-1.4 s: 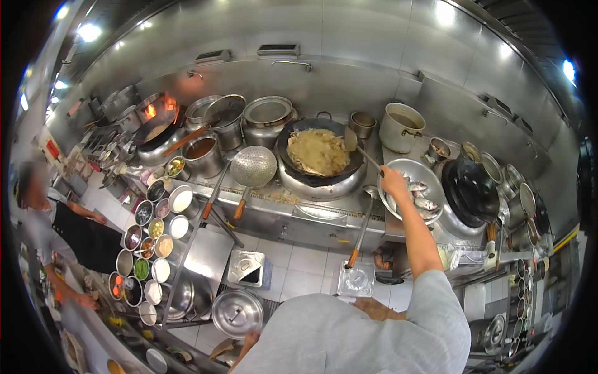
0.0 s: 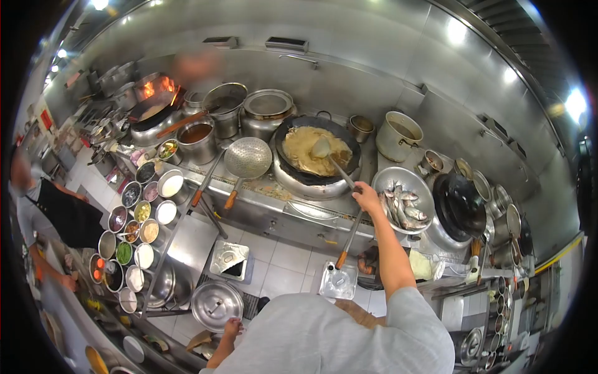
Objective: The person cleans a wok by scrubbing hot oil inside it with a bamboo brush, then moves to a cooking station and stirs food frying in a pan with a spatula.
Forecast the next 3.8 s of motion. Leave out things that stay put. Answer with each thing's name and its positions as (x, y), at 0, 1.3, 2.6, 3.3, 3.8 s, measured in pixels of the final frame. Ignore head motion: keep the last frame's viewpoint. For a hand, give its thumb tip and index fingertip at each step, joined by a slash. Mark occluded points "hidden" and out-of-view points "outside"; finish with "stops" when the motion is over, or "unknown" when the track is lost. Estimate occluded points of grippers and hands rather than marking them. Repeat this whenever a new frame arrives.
long-handled metal spatula: (339, 169) (341, 160) (332, 148) (354, 181) (366, 164)
left hand: (239, 320)/(240, 317) (241, 316)/(241, 313) (242, 332)/(242, 331) (239, 315)/(239, 312) (242, 314)/(242, 310)
right hand: (355, 192)/(357, 182) (366, 185)/(364, 172) (354, 159)/(350, 155) (379, 206)/(378, 193) (379, 195)/(378, 180)

